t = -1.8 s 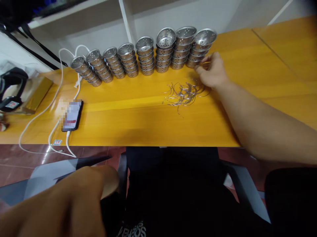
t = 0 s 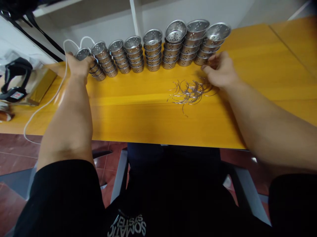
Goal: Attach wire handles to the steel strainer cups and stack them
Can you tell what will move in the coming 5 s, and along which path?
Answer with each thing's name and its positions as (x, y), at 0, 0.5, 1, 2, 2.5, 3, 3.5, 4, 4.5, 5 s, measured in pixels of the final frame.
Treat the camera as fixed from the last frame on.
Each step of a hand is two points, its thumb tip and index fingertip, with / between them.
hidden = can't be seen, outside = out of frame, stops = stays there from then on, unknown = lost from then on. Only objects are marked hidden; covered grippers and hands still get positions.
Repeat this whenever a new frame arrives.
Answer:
perforated steel strainer cup: (83, 55) hidden hidden (162, 78) (160, 78) (162, 78) (162, 76) (164, 78) (166, 79) (167, 80)
curved wire handle: hidden hidden hidden (183, 89) (192, 70) (193, 60) (189, 58) (177, 69) (178, 71) (177, 74)
right hand: (201, 70)/(205, 60) (200, 70)/(204, 61) (213, 58)/(217, 48) (187, 91)/(186, 91) (190, 74)/(188, 73) (186, 63)/(188, 64) (183, 61)/(183, 60) (172, 74)/(170, 72) (171, 76)/(170, 77) (169, 73)/(169, 75)

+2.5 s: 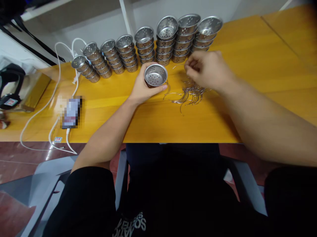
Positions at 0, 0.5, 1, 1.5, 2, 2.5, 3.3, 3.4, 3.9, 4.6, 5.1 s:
perforated steel strainer cup: (156, 76) (157, 77) (158, 75) (160, 76) (162, 78) (164, 79) (163, 79) (163, 79) (162, 78) stops
curved wire handle: (186, 67) (186, 57) (182, 54) (170, 67) (172, 69) (170, 71) (169, 79) (169, 79) (169, 76) (167, 76) (166, 75)
left hand: (163, 86)/(154, 64) (164, 89)/(157, 64) (161, 87)/(156, 62) (162, 93)/(156, 65) (165, 93)/(159, 65) (167, 92)/(163, 67) (166, 89)/(165, 68) (166, 88)/(165, 68) (163, 92)/(162, 68) (161, 91)/(160, 66) (160, 90)/(159, 63)
right hand: (185, 71)/(183, 70) (179, 60)/(181, 61) (176, 58)/(177, 57) (166, 72)/(164, 70) (165, 74)/(164, 75) (163, 71)/(163, 73) (164, 86)/(170, 79) (163, 87)/(169, 79) (168, 83)/(167, 75) (168, 84)/(163, 82) (165, 85)/(163, 80)

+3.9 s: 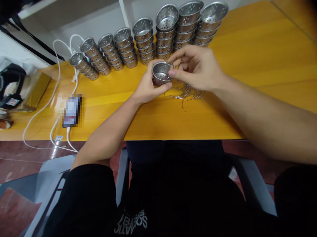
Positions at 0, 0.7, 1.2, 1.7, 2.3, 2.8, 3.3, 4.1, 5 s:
perforated steel strainer cup: (162, 73) (161, 73) (159, 72) (159, 71) (143, 75) (138, 77) stops
perforated steel strainer cup: (77, 61) (77, 61) (77, 61) (77, 61) (77, 61) (76, 61) (75, 61) (77, 64) (107, 49)
left hand: (163, 88)/(162, 62) (162, 86)/(160, 60) (161, 85)/(159, 57) (168, 79)/(161, 55) (145, 84)/(141, 67) (108, 42)/(102, 51) (110, 63)/(98, 73) (83, 68)/(74, 69) (153, 61)/(133, 44)
right hand: (168, 76)/(168, 69) (168, 78)/(163, 77) (165, 80)/(163, 74) (166, 80)/(160, 68) (173, 75)/(169, 72) (169, 78)/(169, 77) (171, 78)/(170, 77) (171, 79)/(170, 78) (170, 91)/(165, 86)

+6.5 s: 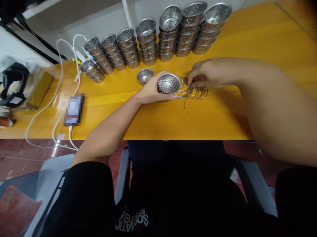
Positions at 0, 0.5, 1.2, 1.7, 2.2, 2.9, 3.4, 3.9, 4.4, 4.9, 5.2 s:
perforated steel strainer cup: (169, 84) (165, 74) (163, 74) (163, 72) (163, 69) (163, 68) (162, 72) (166, 72) (168, 72) (170, 73) (166, 73)
curved wire handle: (187, 83) (191, 81) (193, 63) (191, 57) (186, 55) (184, 51) (183, 52) (176, 62) (176, 62) (176, 65) (172, 73)
left hand: (173, 101)/(174, 78) (167, 86)/(164, 59) (167, 90)/(165, 64) (171, 80)/(167, 57) (164, 82)/(163, 56) (168, 77)/(160, 53) (165, 87)/(161, 60) (174, 86)/(166, 56) (176, 82)/(168, 56) (175, 85)/(170, 61) (170, 82)/(169, 62)
right hand: (191, 83)/(188, 88) (195, 81)/(191, 83) (197, 61)/(194, 64) (184, 68)/(188, 61) (174, 58)/(183, 60) (180, 55)/(186, 56) (181, 57)/(183, 58) (165, 67)/(178, 67) (165, 66)/(175, 66) (164, 66)/(172, 67) (174, 81)/(175, 73)

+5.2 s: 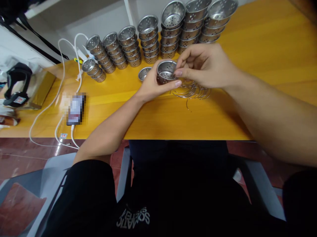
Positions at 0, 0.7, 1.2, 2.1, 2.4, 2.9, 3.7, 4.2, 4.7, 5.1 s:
perforated steel strainer cup: (167, 72) (168, 70) (166, 69) (162, 65) (142, 58) (145, 67) (142, 70) stops
left hand: (171, 81)/(171, 61) (173, 82)/(172, 60) (172, 77)/(168, 54) (173, 74)/(161, 51) (151, 67)/(140, 48) (147, 77)/(142, 56) (144, 82)/(143, 61) (152, 83)/(139, 71) (99, 63)/(82, 70) (96, 61)/(82, 71)
right hand: (175, 80)/(176, 72) (169, 80)/(175, 74) (174, 73)/(172, 71) (174, 72)/(166, 59) (182, 62)/(177, 51) (182, 63)/(177, 59) (177, 66)/(176, 64) (177, 66)/(177, 64) (177, 66)/(177, 66) (177, 66)/(178, 68)

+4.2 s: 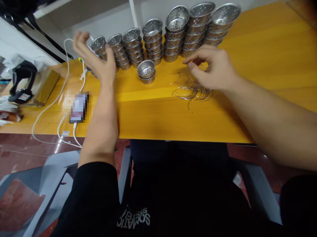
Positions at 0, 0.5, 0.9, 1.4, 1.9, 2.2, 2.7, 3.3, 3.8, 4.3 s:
perforated steel strainer cup: (94, 66) (93, 66) (92, 67) (88, 61) (173, 75) (172, 74) (170, 76) (173, 79) (176, 84) (172, 76)
curved wire handle: hidden hidden hidden hidden hidden (189, 87) (191, 79) (189, 62) (184, 74) (193, 56)
left hand: (157, 84)/(144, 72) (104, 63)/(87, 69) (101, 60)/(87, 70) (94, 63)/(80, 58) (187, 88)/(178, 57) (174, 83)/(172, 61) (172, 92)/(171, 66) (177, 92)/(177, 69) (173, 101)/(179, 77) (172, 89)/(174, 66)
right hand: (181, 67)/(181, 66) (181, 68)/(181, 68) (181, 68)/(181, 70) (187, 74)/(187, 73) (191, 89)/(188, 87) (193, 86)/(191, 89) (195, 83)/(193, 82) (187, 62)/(192, 63) (181, 75)/(182, 78) (177, 77)/(177, 66)

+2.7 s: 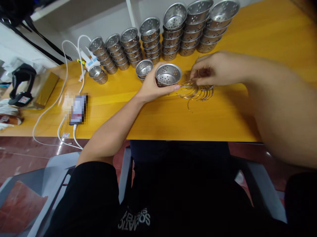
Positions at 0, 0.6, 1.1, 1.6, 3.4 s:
perforated steel strainer cup: (168, 76) (171, 79) (174, 83) (170, 75) (170, 76)
curved wire handle: (190, 78) (187, 61) (182, 73) (191, 54) (177, 76)
left hand: (170, 91)/(169, 65) (175, 92)/(175, 68) (172, 101)/(178, 77) (171, 89)/(172, 65) (172, 89)/(172, 68)
right hand: (194, 82)/(192, 81) (185, 61)/(190, 62) (179, 74)/(181, 77) (175, 77)/(175, 65) (181, 82)/(179, 76)

